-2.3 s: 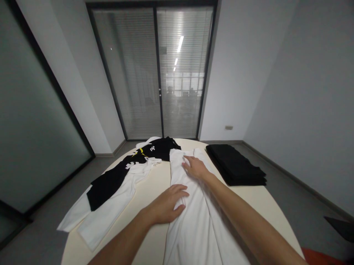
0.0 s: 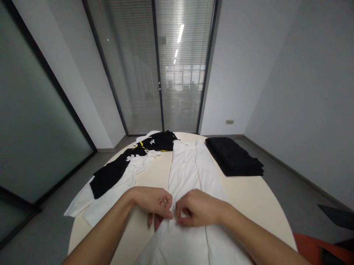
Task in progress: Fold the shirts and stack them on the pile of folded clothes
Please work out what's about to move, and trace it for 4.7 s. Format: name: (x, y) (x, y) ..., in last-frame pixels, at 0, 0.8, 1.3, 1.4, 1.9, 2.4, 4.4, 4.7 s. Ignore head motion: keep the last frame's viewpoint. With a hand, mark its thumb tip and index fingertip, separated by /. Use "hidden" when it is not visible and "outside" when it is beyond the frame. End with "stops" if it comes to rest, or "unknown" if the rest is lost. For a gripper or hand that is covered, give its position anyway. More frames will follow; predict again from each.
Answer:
white shirt: (192, 182) (194, 182) (194, 182) (195, 182) (195, 182) (196, 183) (199, 185) (199, 185)
left hand: (174, 224)/(165, 211) outside outside outside outside outside unknown
right hand: (181, 225)/(175, 219) (190, 192)/(178, 189) (193, 192)/(183, 191) (196, 195)/(185, 193) (186, 189)/(184, 189) (199, 181)/(195, 181) (201, 183)/(195, 181) (198, 182)/(195, 182)

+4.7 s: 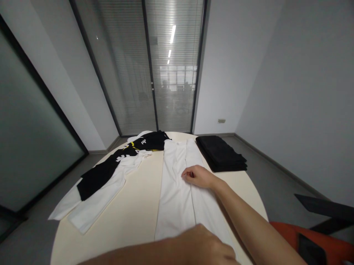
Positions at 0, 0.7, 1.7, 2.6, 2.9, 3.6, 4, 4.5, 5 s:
right hand: (185, 178)/(183, 179) (179, 176)/(180, 173) (179, 178)/(177, 177) (180, 177)/(178, 165) (181, 184)/(179, 172) (182, 168)/(180, 166) (174, 160)/(178, 162) (177, 153)/(178, 153) (175, 158)/(177, 154)

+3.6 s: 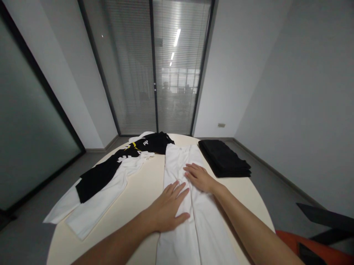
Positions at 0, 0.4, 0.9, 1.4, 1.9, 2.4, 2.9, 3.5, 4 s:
white shirt: (188, 184) (187, 184) (187, 183) (188, 183) (188, 182) (186, 179) (186, 177) (185, 182) (186, 181)
left hand: (187, 218)/(189, 191) (183, 207)/(189, 202) (184, 202)/(189, 200) (186, 200)/(190, 202) (189, 215)/(198, 200) (190, 217)/(198, 199) (190, 212)/(197, 194) (173, 153)/(171, 151) (176, 148)/(174, 146)
right hand: (186, 173)/(183, 169) (177, 163)/(181, 166) (180, 156)/(181, 156) (179, 161)/(180, 158) (179, 163)/(180, 157) (178, 149)/(179, 146) (180, 145)/(180, 144) (196, 151)/(193, 150) (195, 151)/(191, 149)

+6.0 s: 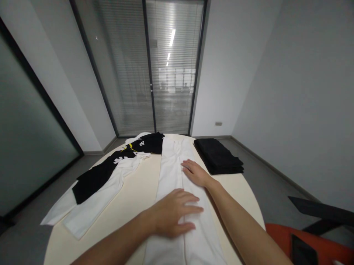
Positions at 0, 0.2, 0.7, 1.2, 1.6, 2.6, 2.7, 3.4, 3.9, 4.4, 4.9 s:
left hand: (195, 228)/(202, 213) outside outside outside outside (179, 212)/(179, 209) (179, 204)/(177, 202) (181, 195)/(176, 192) (181, 212)/(179, 184) (173, 205)/(175, 181) (170, 183)/(167, 174)
right hand: (183, 169)/(180, 165) (184, 172)/(181, 166) (184, 173)/(182, 166) (180, 183)/(172, 183) (182, 184)/(176, 186) (184, 194)/(181, 200) (186, 206)/(180, 199) (183, 204)/(181, 197) (184, 196)/(182, 188) (185, 189)/(185, 184) (184, 174)/(184, 173)

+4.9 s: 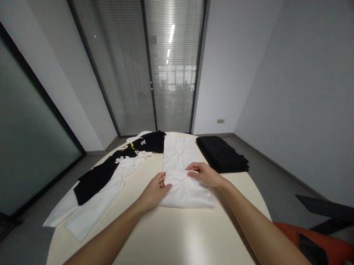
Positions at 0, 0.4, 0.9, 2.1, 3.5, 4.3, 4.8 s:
white shirt: (184, 177) (185, 192) (184, 186) (185, 205) (184, 200) stops
left hand: (173, 183)/(169, 174) (173, 210)/(173, 200) (173, 185)/(170, 174) (171, 194)/(173, 186) (164, 175)/(165, 166) (165, 177)/(166, 169) (165, 175)/(163, 165)
right hand: (187, 174)/(187, 172) (192, 199)/(190, 195) (189, 174)/(188, 173) (192, 190)/(190, 187) (188, 166)/(186, 160) (197, 173)/(195, 162) (195, 165)/(197, 162)

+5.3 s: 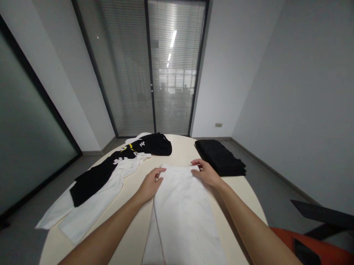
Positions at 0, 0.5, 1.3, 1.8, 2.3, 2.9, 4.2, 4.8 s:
white shirt: (181, 203) (181, 202) (182, 200) (183, 201) (182, 201) (182, 200) (179, 186) (178, 186)
left hand: (163, 178)/(166, 170) (161, 173)/(163, 165) (162, 171)/(163, 164) (163, 175)/(164, 167) (161, 170)/(161, 164) (159, 181)/(161, 169) (152, 215)/(152, 200) (145, 230)/(147, 215)
right hand: (193, 172)/(191, 165) (194, 167)/(195, 161) (196, 167)/(198, 158) (197, 169)/(195, 162) (198, 167)/(197, 161) (197, 178)/(196, 172) (204, 206)/(207, 194) (218, 223)/(213, 202)

